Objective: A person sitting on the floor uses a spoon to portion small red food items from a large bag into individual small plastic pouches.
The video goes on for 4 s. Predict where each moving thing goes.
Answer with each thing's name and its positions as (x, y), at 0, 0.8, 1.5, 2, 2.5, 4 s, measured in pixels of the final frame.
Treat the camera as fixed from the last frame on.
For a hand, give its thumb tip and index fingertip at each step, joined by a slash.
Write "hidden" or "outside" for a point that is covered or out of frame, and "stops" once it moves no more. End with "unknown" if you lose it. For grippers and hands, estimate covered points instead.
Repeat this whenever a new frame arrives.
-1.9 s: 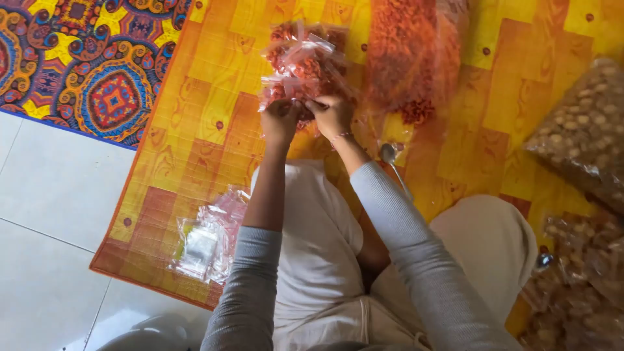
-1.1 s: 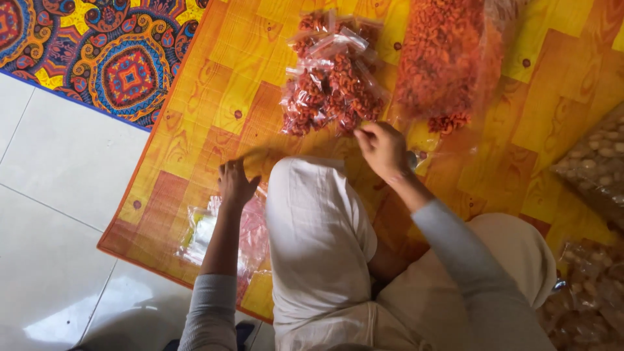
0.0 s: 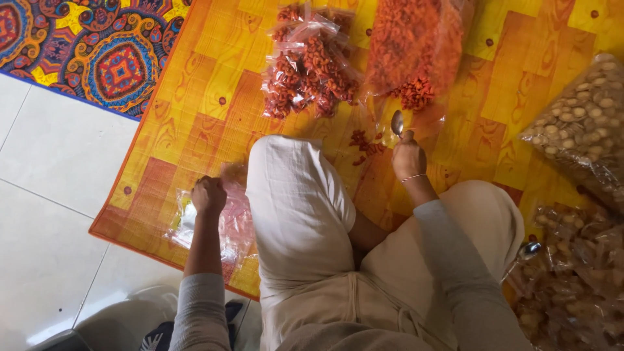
metal spoon: (401, 133) (426, 137) (400, 138) (397, 141) (406, 140) (410, 140)
small clear zip pouch: (215, 190) (214, 174) (374, 157) (377, 158) (382, 169) (369, 146)
left hand: (219, 185)/(222, 188) (212, 160)/(198, 170) (377, 130)/(376, 143) (384, 154)/(378, 145) (380, 182)/(388, 130) (378, 155)/(369, 135)
right hand: (401, 146)/(404, 143) (414, 148)/(421, 146) (375, 159)/(384, 146) (373, 167)/(380, 155) (394, 158)/(395, 151) (420, 150)/(417, 145)

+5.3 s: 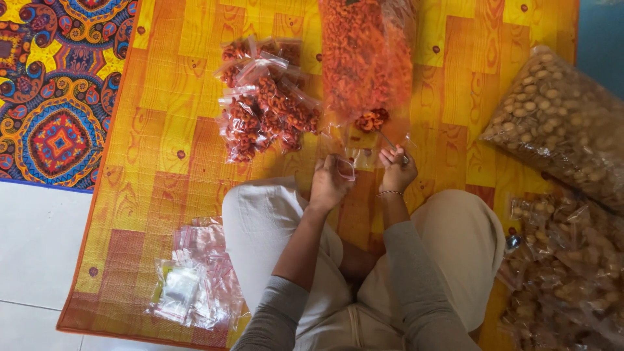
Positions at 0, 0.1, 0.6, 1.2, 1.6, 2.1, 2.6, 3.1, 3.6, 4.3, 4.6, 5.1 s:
metal spoon: (387, 139) (388, 141) (393, 157) (379, 178) (382, 168) (379, 146) (378, 138) (388, 149) (383, 171) (372, 175) (373, 177) (370, 173)
small clear zip pouch: (343, 172) (344, 172) (351, 162) (358, 170) (349, 167) (342, 166) (344, 163) (347, 164) (351, 164) stops
left hand: (356, 178)/(343, 161) (355, 176)/(343, 163) (359, 171)/(349, 151) (365, 179)/(357, 155) (358, 176)/(349, 156) (352, 176)/(339, 155) (354, 171)/(341, 153) (356, 173)/(345, 151) (357, 174)/(346, 153) (360, 172)/(349, 150) stops
right hand: (403, 149)/(400, 145) (406, 152)/(403, 148) (425, 167)/(417, 164) (394, 181)/(391, 178) (399, 185)/(396, 179) (393, 151)/(391, 151) (392, 143)/(391, 141) (413, 160)/(409, 155) (408, 181)/(403, 177) (384, 190)/(380, 183) stops

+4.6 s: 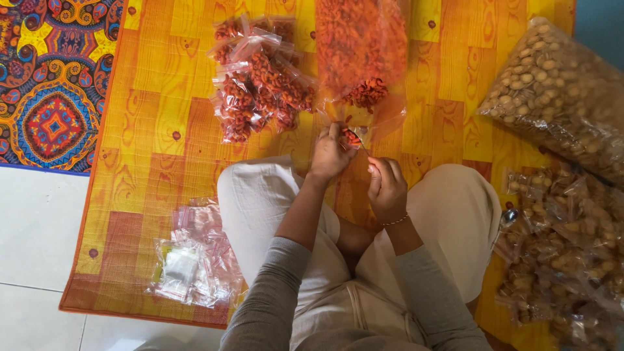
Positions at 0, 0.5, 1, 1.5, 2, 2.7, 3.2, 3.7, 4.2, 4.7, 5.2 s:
metal spoon: (366, 151) (362, 146) (374, 121) (370, 119) (379, 125) (380, 154) (370, 154) (365, 133) (363, 114) (372, 123) (370, 149)
small clear zip pouch: (348, 143) (346, 144) (339, 143) (341, 139) (340, 140) (346, 147) (343, 149) (334, 142) (334, 140) (335, 140) (343, 145)
left hand: (355, 150)/(345, 129) (354, 150)/(344, 127) (350, 151)/(337, 130) (352, 148)/(337, 124) (351, 146)/(337, 124) (351, 155)/(343, 127) (351, 158)/(343, 129) (344, 150)/(330, 123) (344, 148)/(330, 121) (350, 149)/(333, 123) (349, 153)/(339, 129)
right hand: (374, 164)/(369, 158) (373, 161)/(370, 154) (385, 128)/(384, 127) (384, 121)/(385, 120) (404, 135)/(399, 131) (405, 161)/(399, 158) (389, 166)/(385, 161) (386, 137)/(384, 137) (373, 116)/(371, 116) (397, 130)/(392, 127) (389, 152)/(386, 150)

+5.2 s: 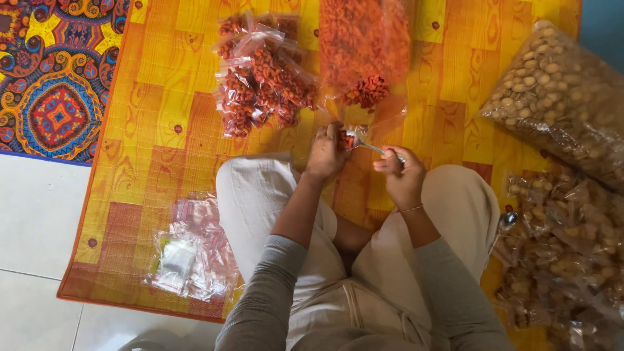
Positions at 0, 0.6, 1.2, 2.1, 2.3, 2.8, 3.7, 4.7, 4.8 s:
metal spoon: (371, 147) (362, 135) (354, 130) stops
small clear zip pouch: (344, 143) (334, 143) (351, 153) (362, 150) (365, 140) (358, 142) (353, 149) (356, 139) (356, 137)
left hand: (350, 152)/(341, 127) (352, 150)/(334, 126) (361, 173)/(337, 119) (358, 162)/(360, 145) (359, 162)/(358, 133) (357, 130)/(355, 128) (353, 133)/(351, 139) (354, 133)/(354, 130) (350, 133)/(350, 130)
right hand: (390, 151)/(386, 149) (374, 151)/(380, 145) (368, 148)/(368, 149) (377, 145)/(379, 139) (380, 134)/(380, 129) (366, 129)/(365, 130) (357, 128)/(359, 131) (362, 131)/(361, 126) (366, 130)/(365, 126)

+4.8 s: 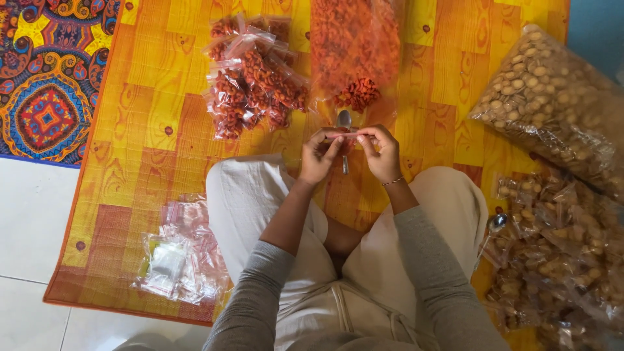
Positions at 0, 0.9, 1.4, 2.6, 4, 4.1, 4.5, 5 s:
small clear zip pouch: (349, 141) (350, 149) (347, 154) (345, 159) (244, 53) stops
small clear zip pouch: hidden hidden hidden hidden (184, 218) (182, 217) (198, 162) (344, 155)
left hand: (343, 137)/(343, 134) (349, 146)/(346, 147) (351, 151)/(346, 153) (342, 139)/(343, 142) (176, 222)/(183, 223) (180, 218)/(179, 218) (201, 170)/(203, 167) (334, 144)/(337, 148)
right hand: (359, 134)/(358, 130) (360, 138)/(360, 142) (351, 150)/(353, 150) (352, 141)/(354, 142) (251, 56)/(257, 54) (256, 80)/(261, 74) (333, 155)/(332, 149) (363, 153)/(357, 142)

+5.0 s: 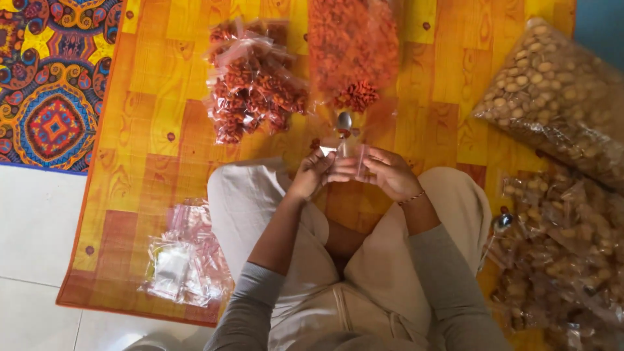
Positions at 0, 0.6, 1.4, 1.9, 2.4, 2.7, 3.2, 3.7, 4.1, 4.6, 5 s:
metal spoon: (344, 138) (344, 138) (344, 138) (344, 138) (345, 132) (367, 116) (379, 124) (367, 116) (375, 119) (367, 152) (352, 154)
small clear zip pouch: (345, 163) (351, 166) (347, 173) (329, 160) (314, 152) (317, 152) (323, 152) (323, 148) (328, 148) (333, 156) (334, 153)
left hand: (335, 152)/(338, 156) (349, 165)/(340, 160) (352, 194)/(342, 141) (341, 166)/(333, 152) (336, 156)/(317, 142) (338, 157)/(320, 143) (342, 158)/(325, 143) (341, 156)/(324, 139) (343, 157)/(327, 141) stops
right hand: (364, 160)/(358, 148) (352, 163)/(359, 148) (351, 166)/(344, 166) (352, 149)/(355, 148) (352, 150)/(356, 153) (374, 126)/(376, 123) (391, 131)/(395, 129) (380, 119)/(379, 121) (397, 124)/(395, 124) (392, 148)/(391, 149) (361, 157)/(361, 153)

